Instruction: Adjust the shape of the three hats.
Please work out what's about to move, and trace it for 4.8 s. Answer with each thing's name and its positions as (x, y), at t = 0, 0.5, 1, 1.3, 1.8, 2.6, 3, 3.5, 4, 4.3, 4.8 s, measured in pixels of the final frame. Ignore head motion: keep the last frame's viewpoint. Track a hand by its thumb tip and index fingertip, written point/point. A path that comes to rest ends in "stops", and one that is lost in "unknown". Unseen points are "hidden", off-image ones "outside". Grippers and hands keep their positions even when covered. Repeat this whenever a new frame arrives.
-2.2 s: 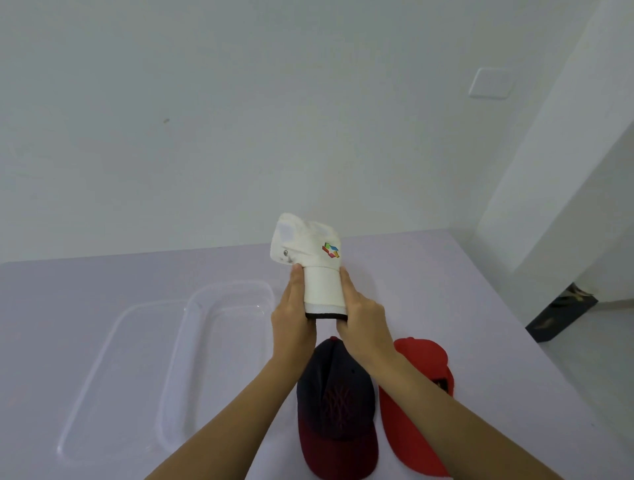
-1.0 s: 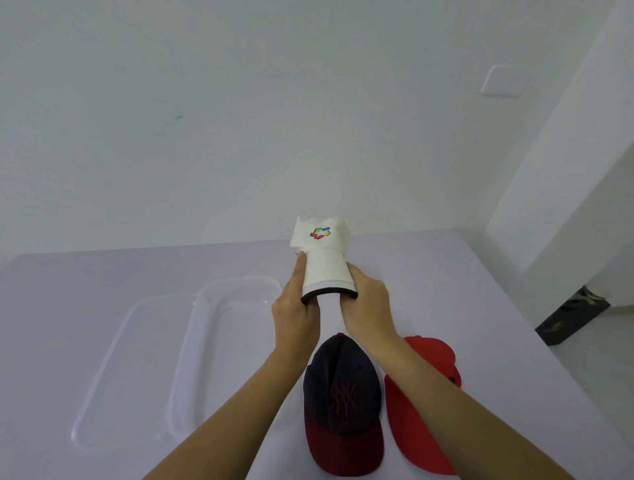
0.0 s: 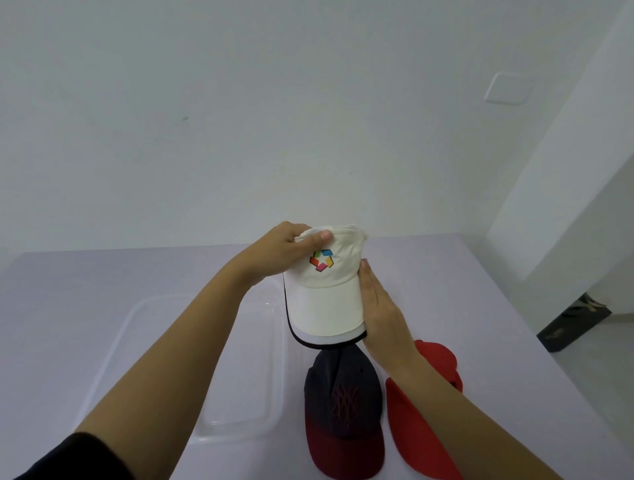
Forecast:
white cap with colorful logo: (324, 284) (329, 275) (333, 266) (332, 262) (334, 280) (334, 286) (336, 289) (332, 297) (332, 297) (329, 303) (327, 304)
left hand: (331, 233)/(326, 255) (334, 219)/(330, 242) (322, 231)/(307, 238) (310, 249)/(316, 259) (304, 266)/(308, 240) (310, 244)/(314, 236) (318, 246)/(317, 252) (332, 257)/(321, 264) (339, 260)/(331, 261) (338, 259)/(308, 263) (339, 251)/(323, 262)
right hand: (354, 312)/(362, 267) (384, 271)/(337, 272) (356, 274)/(340, 259) (353, 273)/(337, 263) (352, 301)/(338, 284) (359, 302)/(344, 287) (358, 303)/(343, 289) (349, 307)/(337, 294) (345, 307)/(334, 293) (335, 314)/(332, 293) (333, 314)/(332, 292)

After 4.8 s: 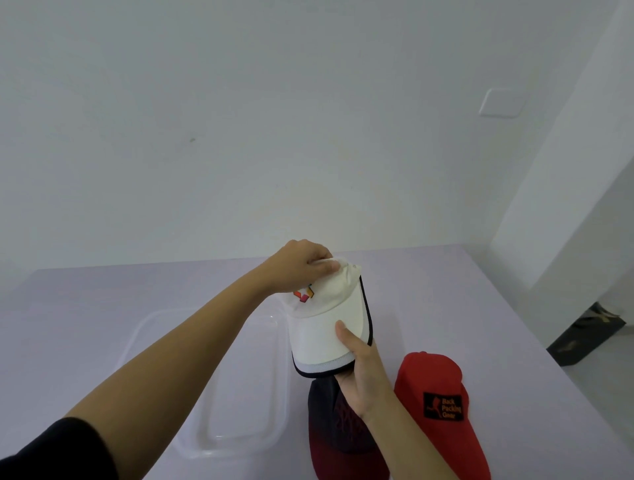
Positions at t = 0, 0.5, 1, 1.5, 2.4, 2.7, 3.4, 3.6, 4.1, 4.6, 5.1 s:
white cap with colorful logo: (327, 315) (320, 320) (343, 293) (337, 283) (336, 316) stops
left hand: (338, 263)/(323, 275) (342, 259)/(312, 273) (307, 274)/(305, 287) (316, 294)/(321, 291) (315, 314)/(307, 306) (323, 292)/(317, 283) (322, 290)/(319, 296) (318, 288)/(319, 292) (320, 288)/(320, 280) (327, 326)/(325, 317) (335, 372)/(327, 374)
right hand: (333, 325)/(332, 304) (327, 332)/(328, 309) (360, 309)/(351, 295) (352, 295)/(349, 293) (352, 325)/(364, 317) (352, 289)/(349, 276) (350, 293)/(355, 294) (351, 291)/(348, 290) (347, 292)/(347, 280) (354, 334)/(351, 320) (351, 370)/(362, 373)

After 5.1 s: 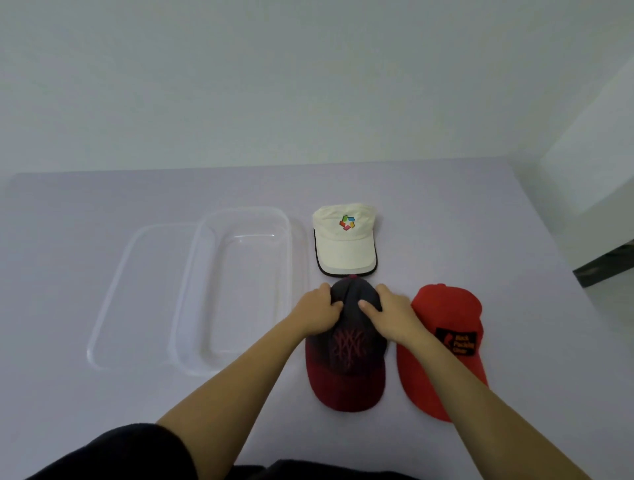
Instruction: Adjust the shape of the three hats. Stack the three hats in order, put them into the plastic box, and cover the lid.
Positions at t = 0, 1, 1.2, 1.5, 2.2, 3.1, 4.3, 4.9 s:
navy cap with maroon brim: (347, 344) (320, 291) (279, 277) (232, 271) (246, 309) stops
red cap with black patch: (445, 350) (445, 350) (445, 350) (445, 350) (445, 350) (445, 350) (376, 296) (205, 202)
left hand: (341, 301)/(331, 302) (316, 232)/(320, 231) (274, 222)/(281, 219) (227, 225)/(234, 223) (245, 267)/(235, 255) (420, 280)/(405, 267) (375, 267)/(381, 254) (188, 174)/(203, 168)
right hand: (359, 301)/(371, 304) (326, 254)/(324, 244) (307, 249)/(300, 242) (269, 306)/(298, 288) (278, 330)/(296, 296) (433, 298)/(460, 261) (371, 292)/(387, 234) (225, 270)/(291, 219)

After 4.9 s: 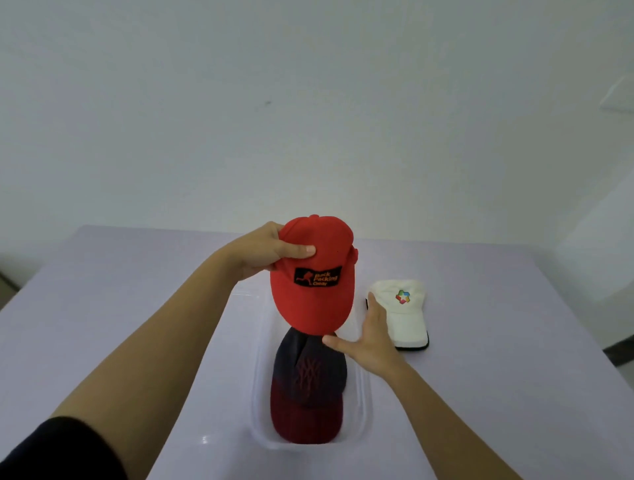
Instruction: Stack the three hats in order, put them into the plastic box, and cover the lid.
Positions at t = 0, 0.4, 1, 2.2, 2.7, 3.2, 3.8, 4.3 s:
white cap with colorful logo: (401, 314) (401, 314) (401, 314) (401, 314) (401, 314) (408, 314) (406, 278) (318, 247)
red cap with black patch: (314, 275) (288, 262) (307, 315) (317, 309) stops
left hand: (315, 253)/(319, 247) (287, 240)/(291, 234) (311, 303)/(310, 301) (305, 274)/(299, 262) (399, 285)/(381, 266) (411, 296)/(400, 295) (410, 257)/(400, 263) (308, 222)/(297, 234)
right hand: (321, 337)/(370, 292) (293, 387)/(330, 317) (294, 400)/(324, 323) (334, 341)/(351, 308) (400, 326)/(436, 293) (402, 335)/(423, 303) (393, 303)/(427, 265) (308, 354)/(345, 297)

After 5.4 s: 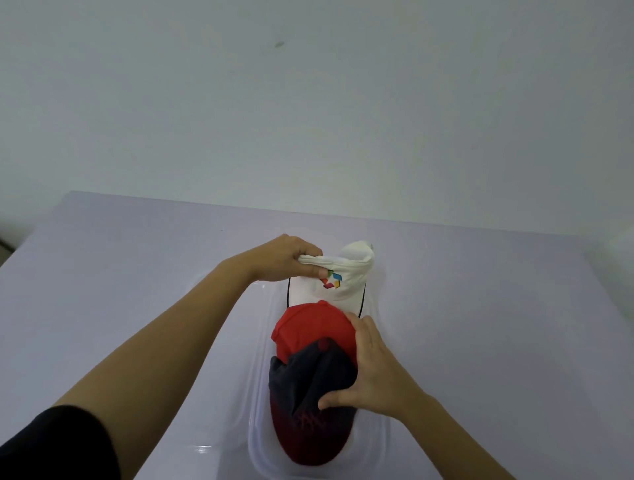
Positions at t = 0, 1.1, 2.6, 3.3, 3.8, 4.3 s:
white cap with colorful logo: (330, 290) (323, 311) (320, 301) stops
clear plastic lid: (210, 368) (210, 368) (210, 368) (210, 368) (206, 356) (247, 308)
left hand: (328, 274)/(317, 278) (320, 300)/(310, 301) (301, 314)/(299, 293) (222, 352)/(174, 341) (186, 371)/(137, 371) (196, 344)/(180, 314)
right hand: (313, 404)/(337, 308) (342, 295)/(355, 292) (337, 321)/(342, 308) (317, 399)/(339, 348) (300, 412)/(324, 356) (327, 329)/(348, 285)

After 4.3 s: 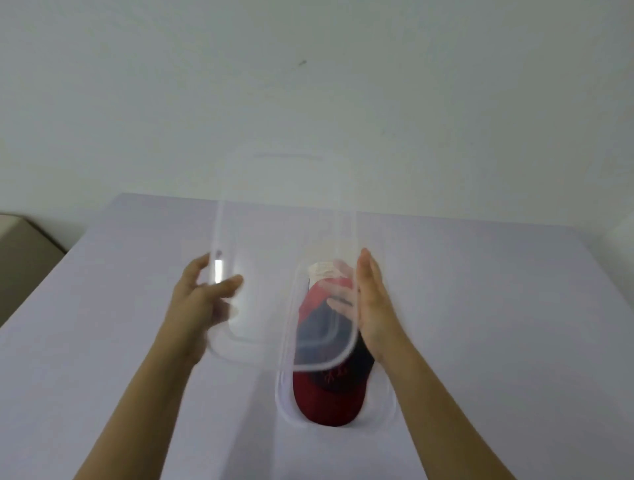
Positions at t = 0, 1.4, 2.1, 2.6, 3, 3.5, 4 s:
white cap with colorful logo: (329, 271) (329, 271) (329, 271) (329, 271) (329, 271) (353, 216) (353, 196)
navy cap with maroon brim: (331, 363) (331, 363) (331, 363) (331, 363) (331, 363) (348, 288) (348, 255)
red cap with black patch: (329, 292) (329, 292) (329, 292) (329, 292) (329, 292) (353, 227) (353, 203)
clear plastic box: (337, 343) (337, 343) (337, 343) (337, 343) (338, 347) (350, 279) (350, 250)
clear plastic lid: (284, 259) (342, 336) (340, 342) (339, 339) (339, 339) (353, 269) (353, 238)
left hand: (246, 284)/(233, 263) (307, 321)/(298, 296) (309, 322)/(300, 297) (306, 322)/(300, 297) (304, 317)/(287, 295) (320, 252)/(302, 244) (324, 224)/(308, 219)
right hand: (348, 263)/(364, 245) (373, 333)/(393, 320) (372, 332)/(388, 309) (373, 330)/(388, 309) (374, 335)/(399, 316) (385, 269)/(401, 262) (380, 238)/(393, 234)

